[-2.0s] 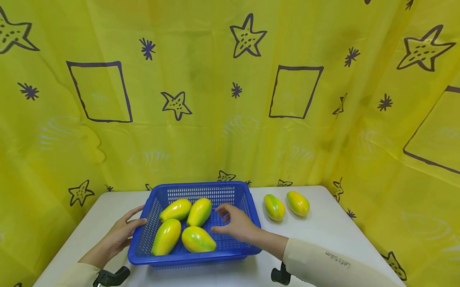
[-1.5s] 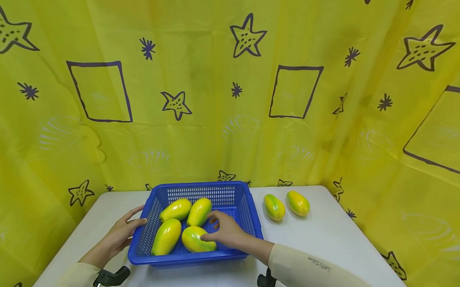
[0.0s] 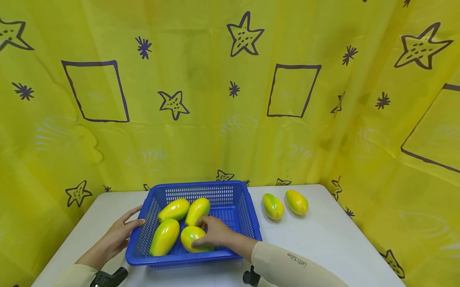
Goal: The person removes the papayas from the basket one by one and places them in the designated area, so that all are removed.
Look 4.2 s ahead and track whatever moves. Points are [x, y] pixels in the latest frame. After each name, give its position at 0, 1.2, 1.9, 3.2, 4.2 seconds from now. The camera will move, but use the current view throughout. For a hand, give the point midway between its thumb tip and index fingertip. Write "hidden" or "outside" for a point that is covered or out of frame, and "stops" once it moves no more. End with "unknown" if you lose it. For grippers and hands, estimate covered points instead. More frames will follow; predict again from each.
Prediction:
yellow-green papaya: [196, 240] [198, 239] [198, 239] [208, 230] [226, 216]
right hand: [197, 237] [198, 237] [199, 237] [211, 224] [229, 209]

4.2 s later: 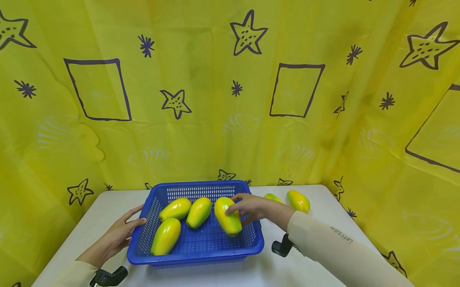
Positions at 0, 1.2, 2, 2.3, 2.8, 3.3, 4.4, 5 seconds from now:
yellow-green papaya: [228, 216] [256, 195] [283, 184] [293, 182] [306, 182] [316, 187] [322, 199] [321, 204]
right hand: [231, 209] [260, 189] [287, 178] [297, 176] [313, 176] [321, 181] [326, 193] [325, 198]

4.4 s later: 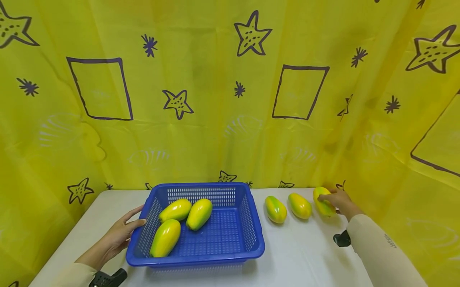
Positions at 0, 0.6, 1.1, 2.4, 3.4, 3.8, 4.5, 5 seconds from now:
right hand: [329, 197] [328, 202] [326, 204] [316, 179] [238, 175] [219, 191] [209, 200] [205, 207]

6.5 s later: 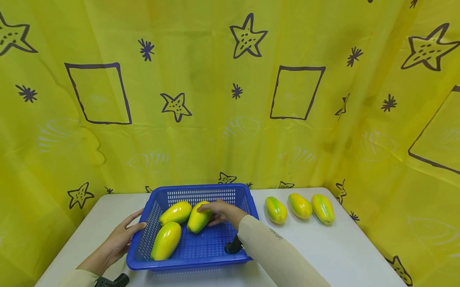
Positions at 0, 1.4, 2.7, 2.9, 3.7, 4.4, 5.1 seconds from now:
yellow-green papaya: [200, 217] [211, 210] [234, 212] [239, 214] [262, 218] [280, 226] [286, 236]
right hand: [206, 212] [214, 203] [238, 204] [244, 206] [267, 210] [286, 220] [292, 228]

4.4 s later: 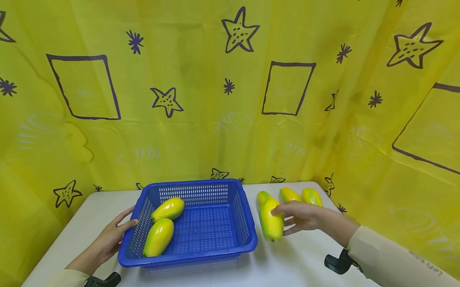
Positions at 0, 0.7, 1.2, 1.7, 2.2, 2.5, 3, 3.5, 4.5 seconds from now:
yellow-green papaya: [272, 220] [278, 229] [281, 233] [282, 236] [282, 237] [283, 237] [281, 237] [277, 236] [274, 233]
right hand: [277, 214] [283, 221] [286, 224] [286, 227] [287, 230] [286, 229] [286, 230] [285, 231] [286, 211]

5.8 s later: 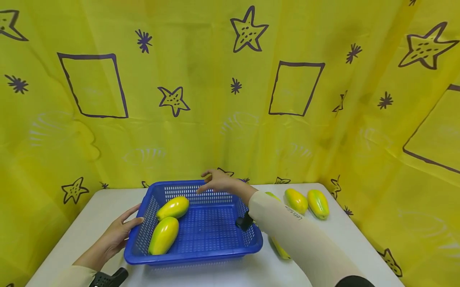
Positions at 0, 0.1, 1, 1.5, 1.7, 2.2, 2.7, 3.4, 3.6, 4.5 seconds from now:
yellow-green papaya: [173, 208] [173, 208] [173, 208] [173, 209] [173, 208] [173, 209] [173, 209] [177, 207] [180, 206] [195, 204]
right hand: [202, 186] [196, 188] [177, 201] [173, 207] [174, 209] [175, 210] [176, 211] [181, 208] [183, 207] [197, 202]

